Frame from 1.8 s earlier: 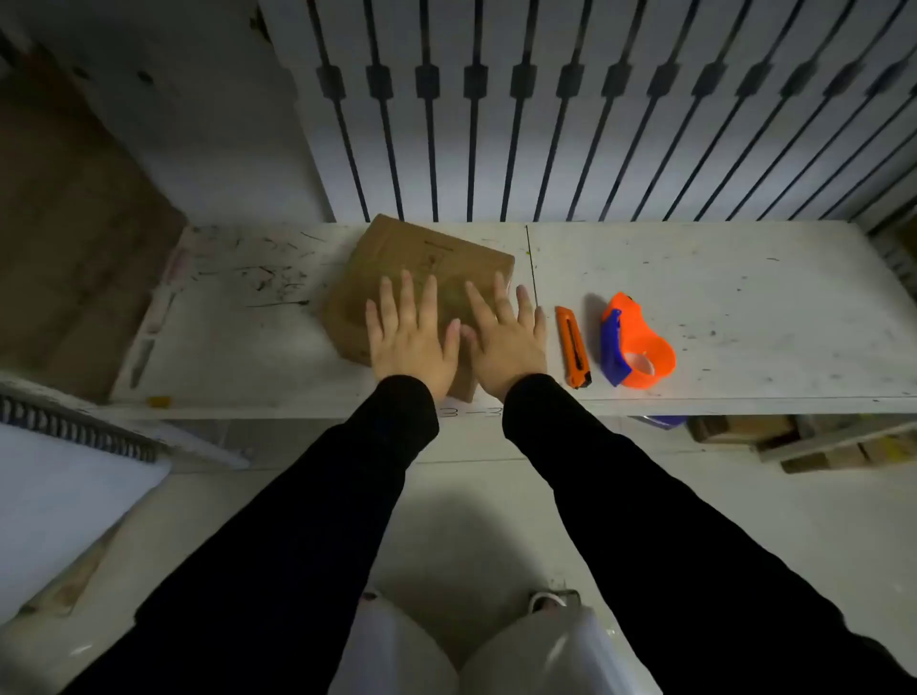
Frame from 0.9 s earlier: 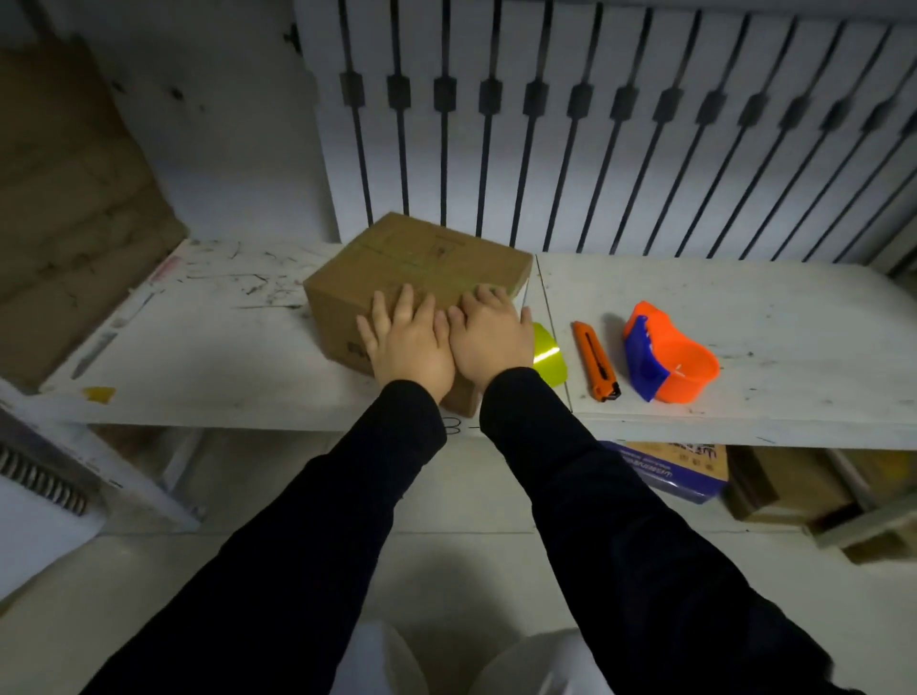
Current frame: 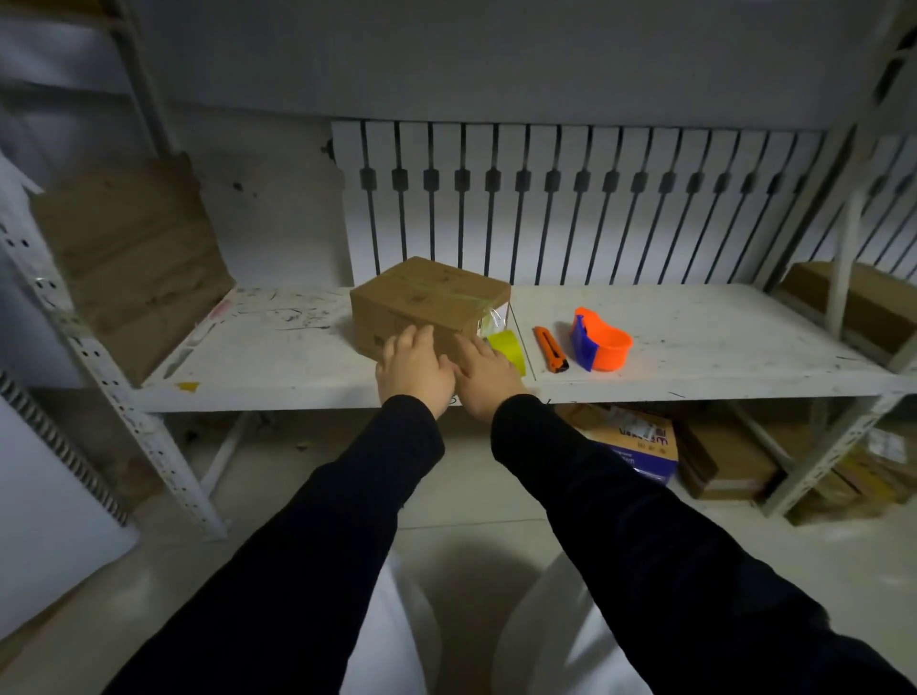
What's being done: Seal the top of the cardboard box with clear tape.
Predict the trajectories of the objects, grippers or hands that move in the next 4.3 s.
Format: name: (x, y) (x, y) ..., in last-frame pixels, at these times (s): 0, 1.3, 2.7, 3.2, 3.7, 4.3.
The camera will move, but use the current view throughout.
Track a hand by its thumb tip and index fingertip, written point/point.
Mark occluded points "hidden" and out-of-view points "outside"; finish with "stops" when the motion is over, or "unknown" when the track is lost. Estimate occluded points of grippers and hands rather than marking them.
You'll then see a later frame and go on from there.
yellowish roll of clear tape: (504, 353) (441, 390) (443, 390) (439, 395) (446, 392) (450, 395)
left hand: (439, 352)/(424, 322) (398, 329)/(407, 297) (421, 331)/(412, 334) (438, 342)/(435, 346) stops
right hand: (447, 359)/(456, 334) (452, 325)/(425, 312) (434, 322)/(443, 303) (435, 323)/(444, 304) (427, 310)/(444, 318) (423, 319)/(441, 313)

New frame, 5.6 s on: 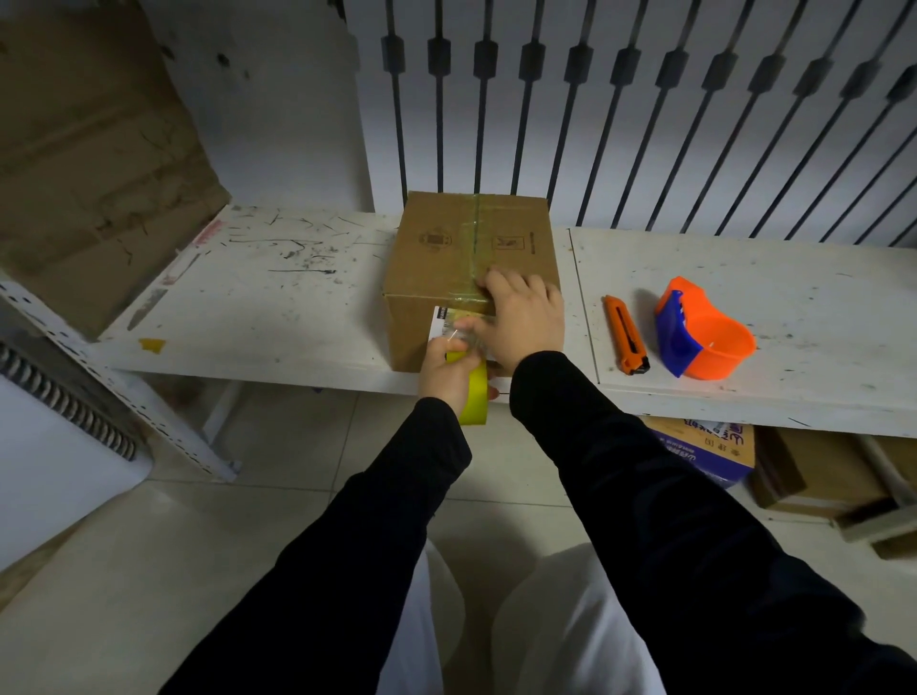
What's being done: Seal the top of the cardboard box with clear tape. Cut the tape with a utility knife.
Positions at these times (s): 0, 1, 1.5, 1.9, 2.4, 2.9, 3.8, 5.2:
yellowish roll of clear tape: (470, 388) (465, 382) (466, 382) (462, 380) (458, 381) (461, 382) (469, 383) (572, 392)
orange utility knife: (625, 334) (625, 322) (607, 352) (603, 346) (593, 321) (521, 321) (517, 339) (643, 341)
left hand: (483, 352)/(475, 346) (459, 331)/(466, 345) (463, 332)/(460, 335) (471, 347)/(460, 331) (461, 358)/(443, 336) (452, 351)/(444, 341) (453, 342)/(450, 347) (606, 369)/(585, 350)
right hand: (457, 313)/(480, 283) (624, 344)/(629, 337) (608, 353)/(608, 364) (594, 355)/(590, 353) (591, 313)/(584, 330) (522, 332)/(519, 327) (535, 338)/(522, 332) (648, 352)/(669, 332)

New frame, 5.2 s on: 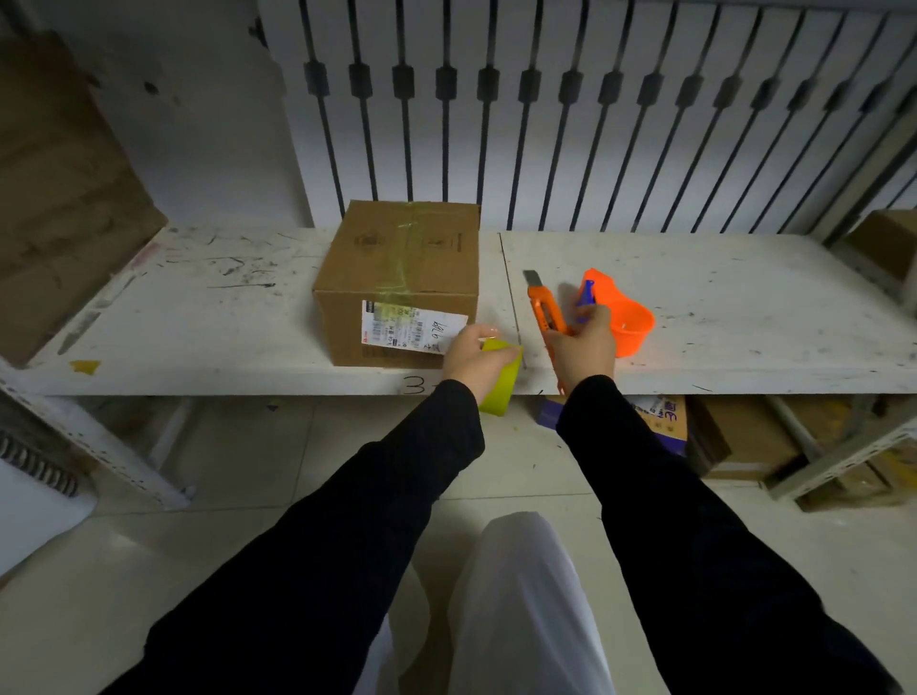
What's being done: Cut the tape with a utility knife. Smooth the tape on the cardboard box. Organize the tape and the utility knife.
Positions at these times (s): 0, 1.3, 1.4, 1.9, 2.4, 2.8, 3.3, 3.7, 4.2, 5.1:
brown cardboard box with white label: (400, 282) (400, 282) (400, 282) (403, 272) (404, 273) (401, 269) (396, 271) (362, 281) (353, 285) (353, 285)
yellowish roll of clear tape: (497, 377) (506, 344) (506, 342) (500, 325) stops
orange utility knife: (550, 324) (558, 343) stops
left hand: (516, 349)/(500, 335) (520, 302)/(537, 272) (497, 288)/(509, 271) (385, 281)/(383, 262) (384, 312)/(375, 290) (381, 332)/(377, 275) (378, 308)/(370, 271) (328, 307)/(325, 275) (427, 334)/(470, 263) (506, 336)/(510, 323)
right hand: (553, 332)/(571, 313) (540, 299)/(546, 273) (516, 292)/(514, 262) (400, 287)/(423, 260) (396, 309)/(422, 270) (389, 320)/(416, 272) (397, 308)/(413, 266) (406, 316)/(415, 267) (461, 321)/(483, 282) (550, 339)/(551, 306)

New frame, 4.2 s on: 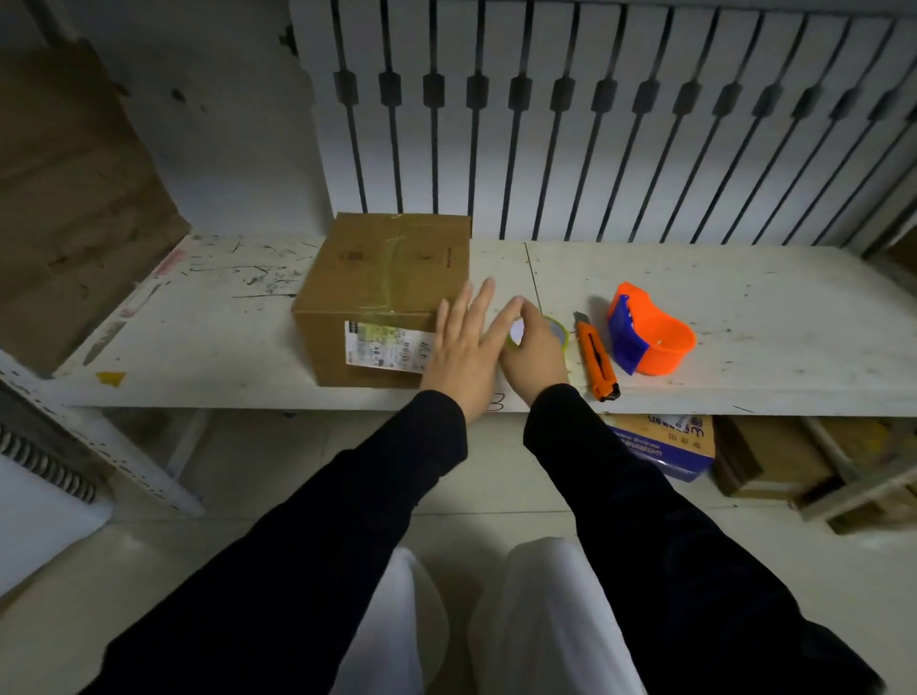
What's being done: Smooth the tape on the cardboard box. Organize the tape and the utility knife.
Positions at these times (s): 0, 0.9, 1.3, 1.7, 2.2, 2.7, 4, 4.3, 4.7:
yellowish roll of clear tape: (542, 337) (540, 338) (547, 334) (544, 336) (537, 390) (531, 415) (539, 380) (533, 382) (541, 377)
left hand: (466, 352)/(513, 279) (541, 353)/(544, 339) (546, 346)/(544, 332) (539, 351)/(535, 346) (547, 366)/(535, 364) (549, 365)/(529, 383) (537, 325)/(551, 332) (533, 328)/(547, 334) (533, 323)/(540, 330)
right hand: (499, 338)/(521, 297) (589, 357)/(588, 322) (579, 339)/(583, 309) (565, 326)/(559, 319) (544, 345)/(539, 348) (544, 345)/(540, 345) (553, 334)/(600, 246) (566, 320)/(563, 330) (566, 321)/(559, 329)

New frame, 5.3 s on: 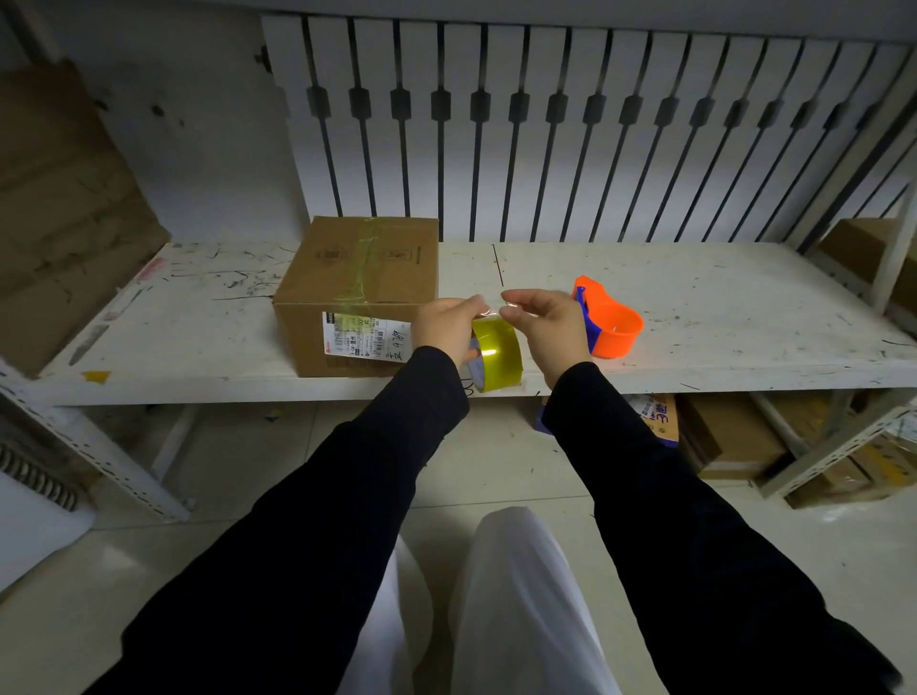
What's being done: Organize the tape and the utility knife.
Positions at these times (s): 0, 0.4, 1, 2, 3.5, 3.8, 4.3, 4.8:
yellowish roll of clear tape: (494, 354) (488, 357) (497, 365) (487, 361) (493, 340) (496, 337) (502, 332) (563, 331)
left hand: (485, 301)/(487, 307) (479, 298)/(486, 314) (484, 322)/(456, 297) (483, 305)/(489, 307) (479, 320)/(484, 324) (486, 318)/(493, 322) (502, 303)/(501, 330) (522, 312)/(543, 319)
right hand: (506, 305)/(502, 292) (503, 303)/(503, 305) (506, 301)/(505, 302) (495, 303)/(492, 306) (519, 295)/(517, 289) (508, 303)/(531, 285) (531, 299)/(526, 306) (587, 305)/(576, 323)

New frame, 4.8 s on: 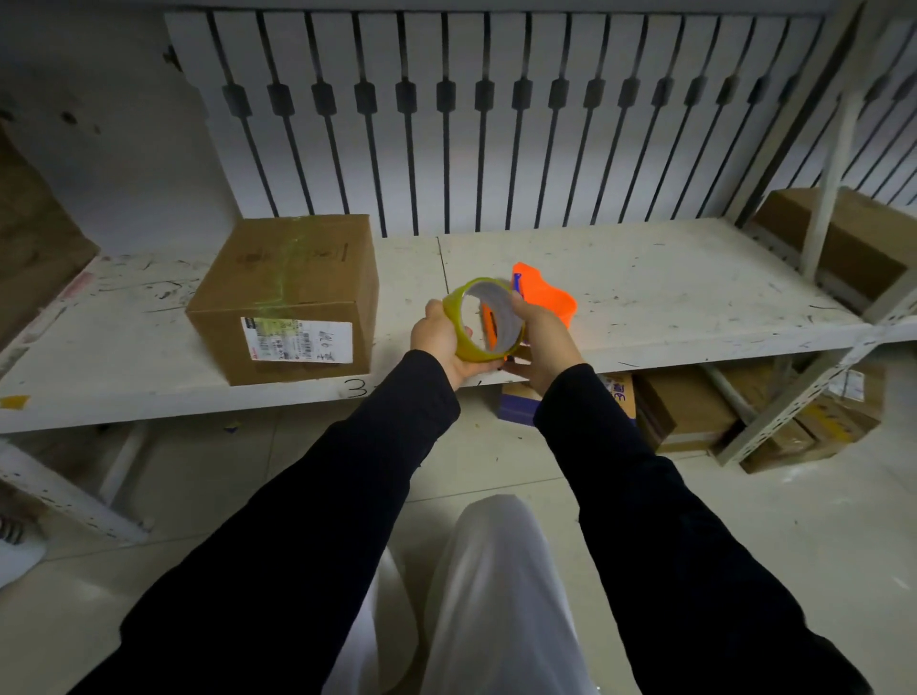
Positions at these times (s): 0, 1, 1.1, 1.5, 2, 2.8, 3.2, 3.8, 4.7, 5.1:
yellowish roll of clear tape: (483, 320) (607, 290) (601, 301) (569, 297) stops
orange utility knife: (490, 328) (490, 328) (490, 328) (490, 328) (489, 333) (488, 341) (473, 310) (450, 308) (443, 293) (448, 299)
orange and blue tape dispenser: (543, 297) (546, 296) (545, 297) (528, 297) (525, 292) (519, 298) stops
left hand: (440, 303)/(464, 309) (555, 315)/(554, 310) (549, 316)/(552, 311) (533, 317)/(534, 314) (527, 318)/(512, 280) (490, 330)/(484, 352) (472, 325)/(473, 316) (413, 316)/(446, 336) (429, 307)/(447, 325) (432, 316)/(452, 323)
right hand: (502, 292)/(497, 310) (618, 292)/(629, 297) (612, 298)/(623, 307) (579, 314)/(571, 311) (578, 307)/(593, 316) (493, 333)/(494, 337) (467, 311)/(462, 330) (434, 318)/(421, 327) (444, 302)/(412, 316) (444, 306)/(423, 319)

